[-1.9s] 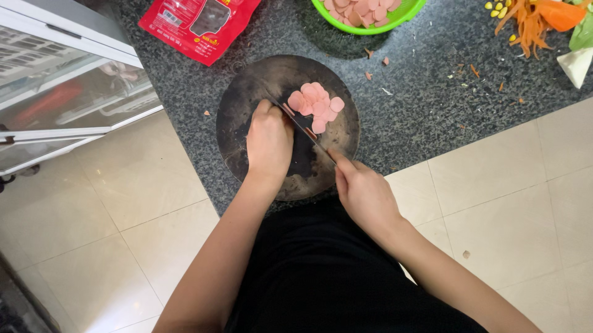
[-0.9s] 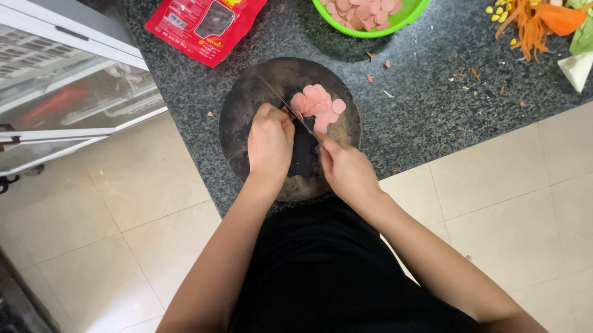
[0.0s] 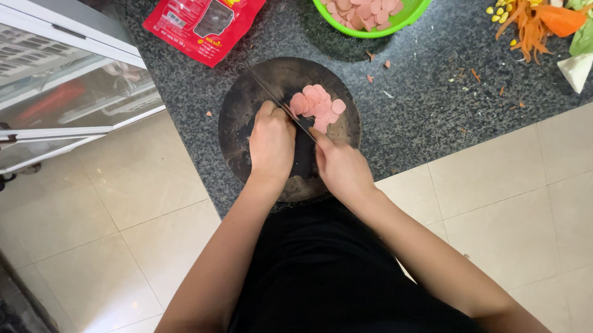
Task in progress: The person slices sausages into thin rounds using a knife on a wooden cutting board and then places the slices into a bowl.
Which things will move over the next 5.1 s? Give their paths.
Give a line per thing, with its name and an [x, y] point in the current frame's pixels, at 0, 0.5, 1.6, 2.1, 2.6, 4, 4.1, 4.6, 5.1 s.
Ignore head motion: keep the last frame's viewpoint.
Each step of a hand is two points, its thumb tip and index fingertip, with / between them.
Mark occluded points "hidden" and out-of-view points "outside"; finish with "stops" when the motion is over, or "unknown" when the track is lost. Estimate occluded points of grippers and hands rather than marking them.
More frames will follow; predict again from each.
kitchen knife with wooden handle: [297, 121] [309, 133] [303, 133] [291, 122] [317, 148] [313, 143] [315, 147] [310, 142] [300, 128]
right hand: [318, 147]/[312, 128] [329, 161]/[322, 140] [325, 160]/[319, 138] [312, 146]/[306, 129] [339, 176]/[333, 157] [333, 170]/[327, 148] [338, 174]/[331, 154] [331, 164]/[325, 146] [319, 152]/[314, 136]

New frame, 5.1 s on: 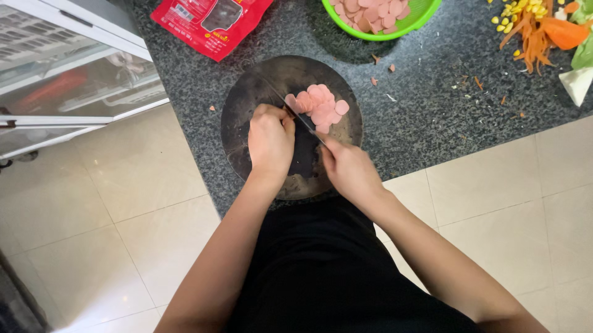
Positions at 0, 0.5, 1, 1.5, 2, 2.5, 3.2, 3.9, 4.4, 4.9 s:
kitchen knife with wooden handle: [304, 123] [319, 143] [298, 121] [316, 135] [319, 139] [304, 125] [323, 143] [313, 131] [327, 141] [326, 142]
right hand: [322, 148]/[318, 132] [341, 168]/[335, 150] [320, 148]/[314, 131] [336, 159]/[333, 148] [337, 164]/[331, 149] [319, 148]/[313, 133] [340, 165]/[342, 162] [323, 151]/[319, 134] [345, 165]/[343, 154] [344, 163]/[347, 161]

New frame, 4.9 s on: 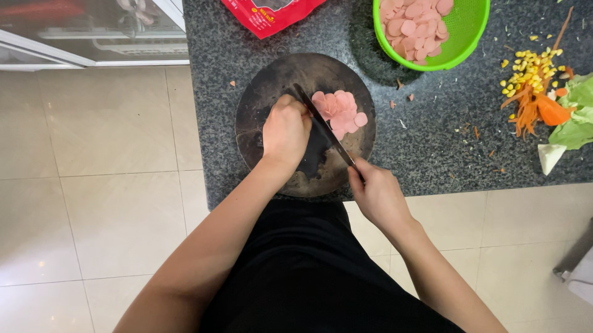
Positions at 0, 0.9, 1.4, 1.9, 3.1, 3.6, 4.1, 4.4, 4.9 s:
kitchen knife with wooden handle: [337, 145] [348, 155] [346, 153] [345, 151] [338, 145] [329, 137] [348, 156] [344, 160] [337, 153]
right hand: [351, 170]/[353, 168] [353, 173]/[358, 185] [348, 166]/[351, 178] [347, 167]/[351, 179] [341, 162]/[349, 169] [332, 153]/[342, 160] [351, 174]/[362, 183] [346, 176]/[356, 183] [338, 169]/[351, 178]

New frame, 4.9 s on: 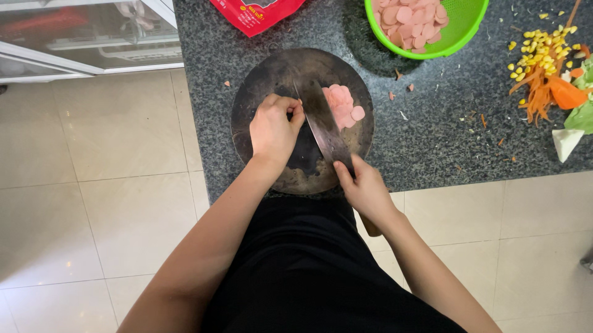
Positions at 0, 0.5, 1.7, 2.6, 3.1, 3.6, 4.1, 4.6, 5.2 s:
kitchen knife with wooden handle: [335, 149] [337, 153] [371, 157] [380, 151] [384, 123] [351, 133] [389, 118] [451, 72] [473, 101]
pile of pink sausage slices: [341, 105] [341, 105] [341, 105] [341, 105] [318, 108] [313, 106] [361, 76] [420, 24] hidden
short pink sausage piece: [299, 103] [298, 101] [254, 66] hidden hidden hidden hidden hidden hidden
left hand: [300, 107]/[297, 109] [298, 105]/[295, 106] [252, 65]/[242, 50] [291, 101]/[288, 91] [325, 131]/[277, 92] [318, 122]/[280, 92] [362, 95]/[342, 46] [397, 55]/[396, 9] [420, 42]/outside
right hand: [337, 165]/[350, 174] [339, 171]/[341, 171] [380, 182]/[381, 165] [398, 169]/[392, 153] [394, 129]/[386, 123] [359, 139]/[354, 127] [398, 128]/[392, 115] [451, 104]/[455, 84] [484, 112]/[470, 102]

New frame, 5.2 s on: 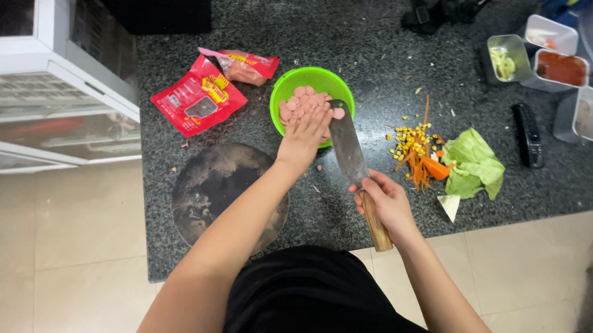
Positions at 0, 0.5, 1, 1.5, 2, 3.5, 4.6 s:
kitchen knife with wooden handle: [357, 173] [346, 177] [357, 177] [370, 178] [406, 208] [307, 176] [299, 174]
empty red sausage packet: [199, 99] [199, 99] [199, 99] [210, 98] [402, 95] [423, 112] [423, 112]
red packet with sausages: [244, 67] [244, 67] [244, 67] [244, 67] [244, 67] [233, 67] [224, 81]
left hand: [318, 137]/[329, 109] [316, 142]/[336, 115] [227, 130]/[196, 116] [205, 129]/[198, 123] [366, 123]/[350, 112] [243, 92]/[248, 85] [232, 101]/[228, 88]
right hand: [365, 180]/[357, 174] [353, 187]/[347, 181] [348, 200]/[360, 174] [353, 212]/[373, 205] [383, 227]/[404, 236] [303, 206]/[316, 197] [299, 205]/[310, 194]

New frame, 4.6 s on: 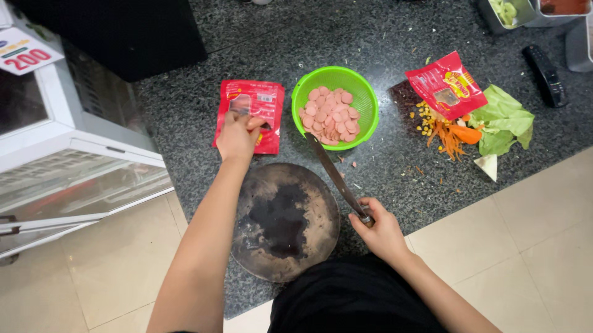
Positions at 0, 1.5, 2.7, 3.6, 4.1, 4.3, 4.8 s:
kitchen knife with wooden handle: [343, 187] [341, 210] [338, 206] [336, 212] [329, 207] [345, 218] [321, 202]
red packet with sausages: [250, 116] [281, 127] stops
left hand: [258, 130]/[251, 118] [305, 198]/[302, 195] [307, 198]/[304, 195] [308, 207]/[307, 200] stops
right hand: [352, 217]/[359, 204] [363, 231]/[350, 210] [358, 226]/[345, 205] [357, 231]/[343, 210] [347, 224]/[333, 204] [365, 237]/[350, 216] [341, 220]/[329, 201]

